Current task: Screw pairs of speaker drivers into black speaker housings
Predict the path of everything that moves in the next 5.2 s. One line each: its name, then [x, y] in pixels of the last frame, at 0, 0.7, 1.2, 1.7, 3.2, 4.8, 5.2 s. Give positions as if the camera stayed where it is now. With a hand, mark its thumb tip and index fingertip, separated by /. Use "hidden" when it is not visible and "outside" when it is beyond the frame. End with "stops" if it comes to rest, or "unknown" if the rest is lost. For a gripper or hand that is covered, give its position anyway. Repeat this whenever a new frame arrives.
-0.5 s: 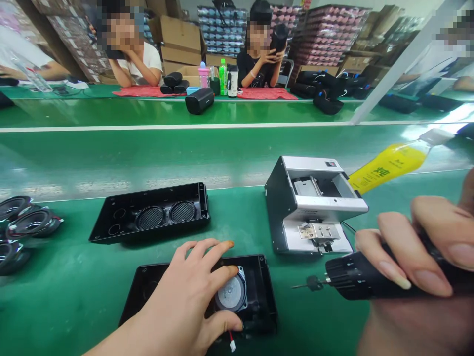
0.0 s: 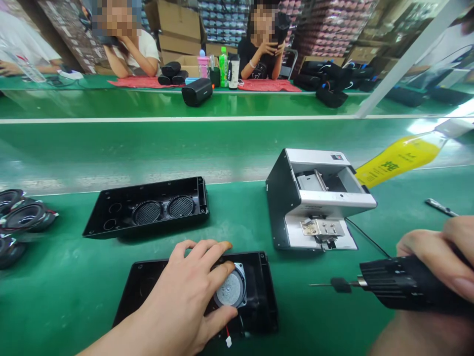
black speaker housing with two drivers: [199, 295] [193, 288] [202, 292] [214, 294] [210, 292] [212, 288] [213, 293]
left hand: [230, 299]/[233, 272] [204, 336]/[228, 276] [199, 313]/[240, 286] [202, 321]/[244, 286] [207, 315]/[244, 283] [263, 288]/[259, 277] unknown

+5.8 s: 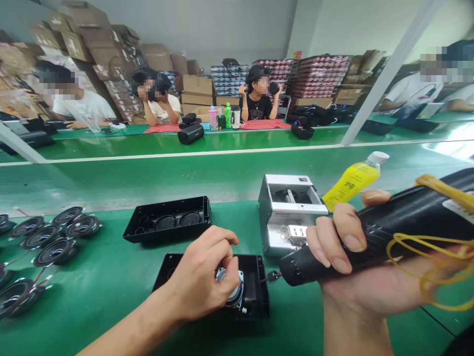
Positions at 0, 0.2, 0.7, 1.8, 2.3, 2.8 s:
black electric screwdriver with yellow bands: [381, 232] [360, 209] [304, 195] [288, 215] [284, 217] [284, 218]
left hand: [231, 257]/[227, 272] [222, 244]/[213, 259] [229, 266]/[226, 270] [231, 276]/[233, 281] [228, 275]/[234, 282] [230, 280]/[232, 282]
right hand: [463, 253]/[375, 202] outside/[352, 180] [361, 188]/[299, 177] [318, 199]/[307, 179] [303, 213]/[305, 184] [308, 213]/[303, 188]

